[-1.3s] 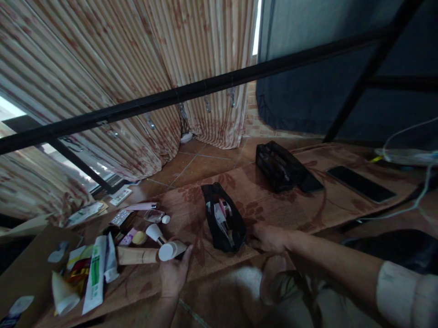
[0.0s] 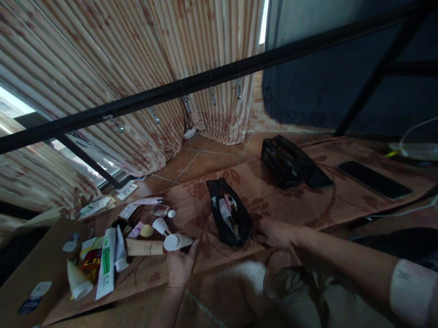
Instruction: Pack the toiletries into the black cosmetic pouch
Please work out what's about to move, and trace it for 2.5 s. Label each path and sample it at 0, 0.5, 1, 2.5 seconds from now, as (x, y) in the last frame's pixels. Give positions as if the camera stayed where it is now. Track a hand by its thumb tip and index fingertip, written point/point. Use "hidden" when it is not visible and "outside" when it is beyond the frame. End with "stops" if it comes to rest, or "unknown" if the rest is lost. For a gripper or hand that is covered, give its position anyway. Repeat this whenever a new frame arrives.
white tube with blue end: (179, 241) (179, 240) (179, 238) (180, 232)

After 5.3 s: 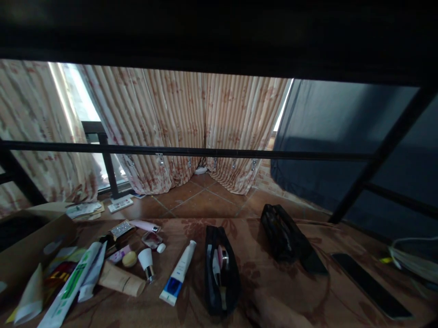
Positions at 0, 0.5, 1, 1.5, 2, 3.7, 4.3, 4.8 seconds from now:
white tube with blue end: (179, 272) (179, 272) (179, 272) (180, 257) (180, 255) (177, 255) (179, 258) (179, 263)

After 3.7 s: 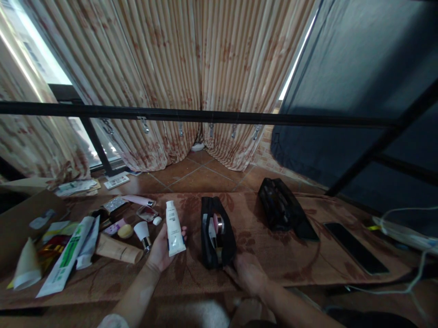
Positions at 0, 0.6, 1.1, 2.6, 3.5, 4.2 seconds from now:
left hand: (169, 224)/(180, 220) (174, 226)/(183, 227) (180, 232)/(179, 231) (181, 238)/(179, 221) (181, 236)/(181, 224) (168, 224)/(176, 231)
right hand: (225, 266)/(229, 266) (236, 272)/(230, 270) (238, 271)/(232, 270) (239, 270)/(234, 271) stops

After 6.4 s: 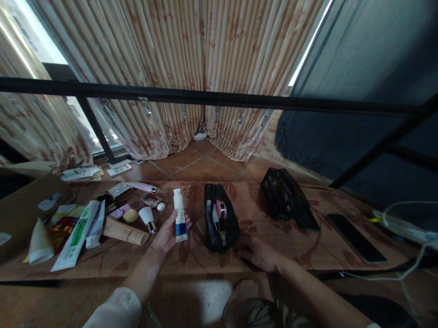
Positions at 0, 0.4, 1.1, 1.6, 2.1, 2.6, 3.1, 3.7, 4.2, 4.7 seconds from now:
white tube with blue end: (180, 215) (179, 217) (178, 217) (175, 223) (177, 221) (181, 223) (171, 225) (176, 223) (173, 222) (171, 223)
left hand: (177, 212)/(185, 213) (182, 214)/(184, 215) (175, 210)/(184, 210) (172, 211)/(180, 212) (179, 212)/(182, 213) (187, 236)/(188, 231) (184, 243)/(186, 235) (185, 239)/(185, 233) (180, 240)/(181, 232) (174, 231)/(175, 226)

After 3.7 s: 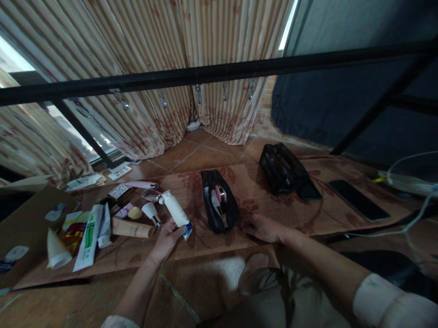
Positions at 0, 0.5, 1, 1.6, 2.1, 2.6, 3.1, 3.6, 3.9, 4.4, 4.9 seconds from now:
white tube with blue end: (177, 213) (174, 213) (172, 214) (172, 216) (173, 218) (171, 216) (168, 216) (167, 218) (168, 218) stops
left hand: (188, 227)/(188, 221) (184, 228)/(184, 220) (177, 221)/(177, 217) (177, 220)/(178, 218) (179, 223)/(180, 218) (176, 220)/(177, 218) (171, 219)/(175, 211) (175, 221)/(177, 214) (176, 220)/(178, 214) (177, 220)/(178, 212) (168, 215)/(176, 214)

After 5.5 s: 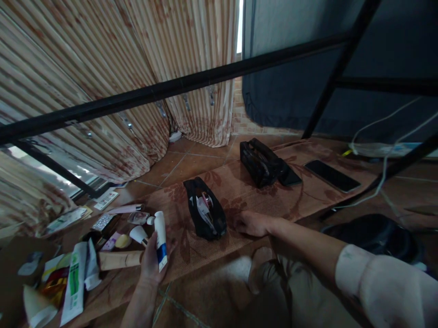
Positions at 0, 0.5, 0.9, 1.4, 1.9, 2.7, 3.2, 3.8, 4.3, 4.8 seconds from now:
white tube with blue end: (161, 240) (181, 219) (198, 203) (205, 208) (201, 201) (198, 206) (198, 206) (198, 206) (199, 214) hidden
open black cosmetic pouch: (205, 210) (205, 210) (205, 210) (205, 210) (205, 210) (196, 213) stops
right hand: (240, 230)/(238, 234) (238, 230)/(238, 232) (237, 229)/(239, 231) (237, 229)/(236, 228) (232, 223)/(230, 221) (223, 253)/(206, 232) (226, 227)/(217, 208) (224, 234)/(213, 212) (226, 237)/(215, 223) (226, 235)/(220, 228)

